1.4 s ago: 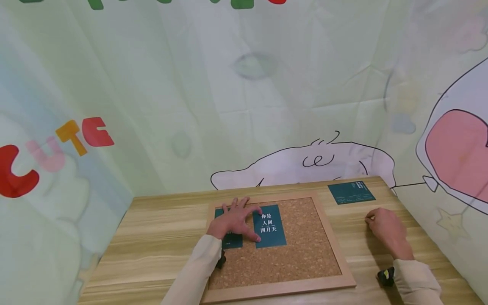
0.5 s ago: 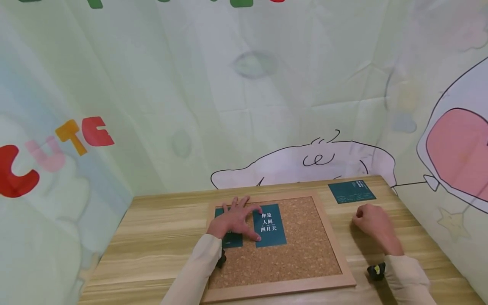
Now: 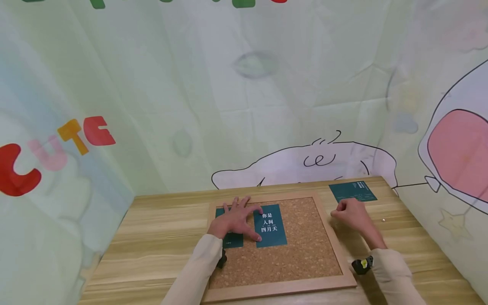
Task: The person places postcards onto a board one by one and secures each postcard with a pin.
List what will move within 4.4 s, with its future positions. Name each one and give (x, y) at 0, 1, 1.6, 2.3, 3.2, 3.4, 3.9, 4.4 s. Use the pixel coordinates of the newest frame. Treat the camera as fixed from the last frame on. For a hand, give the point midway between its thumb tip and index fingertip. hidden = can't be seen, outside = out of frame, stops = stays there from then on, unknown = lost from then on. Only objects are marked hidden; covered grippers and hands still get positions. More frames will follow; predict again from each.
small silver pin: (332, 213) (302, 211) (287, 213) (281, 205) (276, 206) stops
right hand: (325, 214) (295, 210) (280, 211) (272, 205) (266, 205) stops

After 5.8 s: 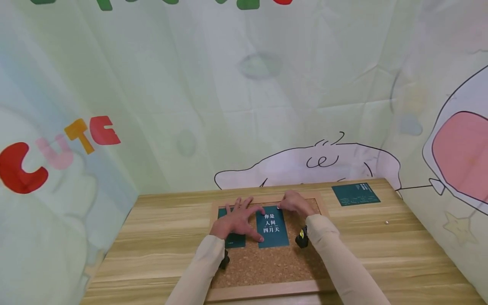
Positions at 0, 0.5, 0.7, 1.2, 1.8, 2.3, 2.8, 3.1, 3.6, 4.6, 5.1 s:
right hand: (270, 207) (271, 206) (271, 206) (271, 205) (273, 205) (274, 205) (274, 205) (274, 206) (274, 205) (276, 197) (310, 176)

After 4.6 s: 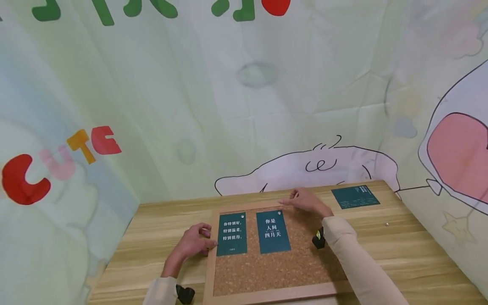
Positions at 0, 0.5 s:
right hand: (276, 201) (310, 179)

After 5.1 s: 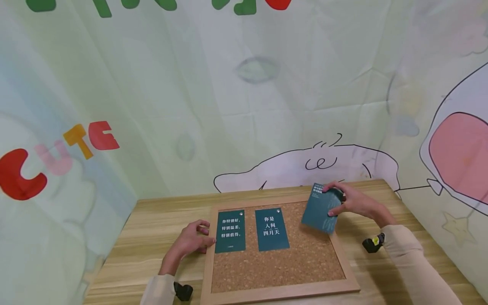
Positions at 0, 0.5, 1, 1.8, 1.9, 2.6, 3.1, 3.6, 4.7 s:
teal postcard with small text and line drawing: (323, 208) (312, 224) (306, 225) stops
left hand: (205, 231) (205, 231) (205, 231) (205, 231) (205, 231) (214, 211) (252, 210) (277, 217) (283, 217)
right hand: (316, 201) (300, 216) (295, 219) stops

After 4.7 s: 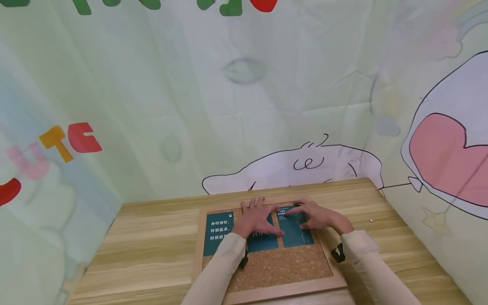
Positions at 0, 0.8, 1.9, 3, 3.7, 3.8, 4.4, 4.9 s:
small silver pin: (371, 220) hidden (372, 224) (363, 212) (330, 199) (324, 199) (302, 203) (299, 205)
right hand: (283, 219) (346, 211) (362, 222) (351, 212) (320, 199) (314, 199) (293, 204) (289, 206)

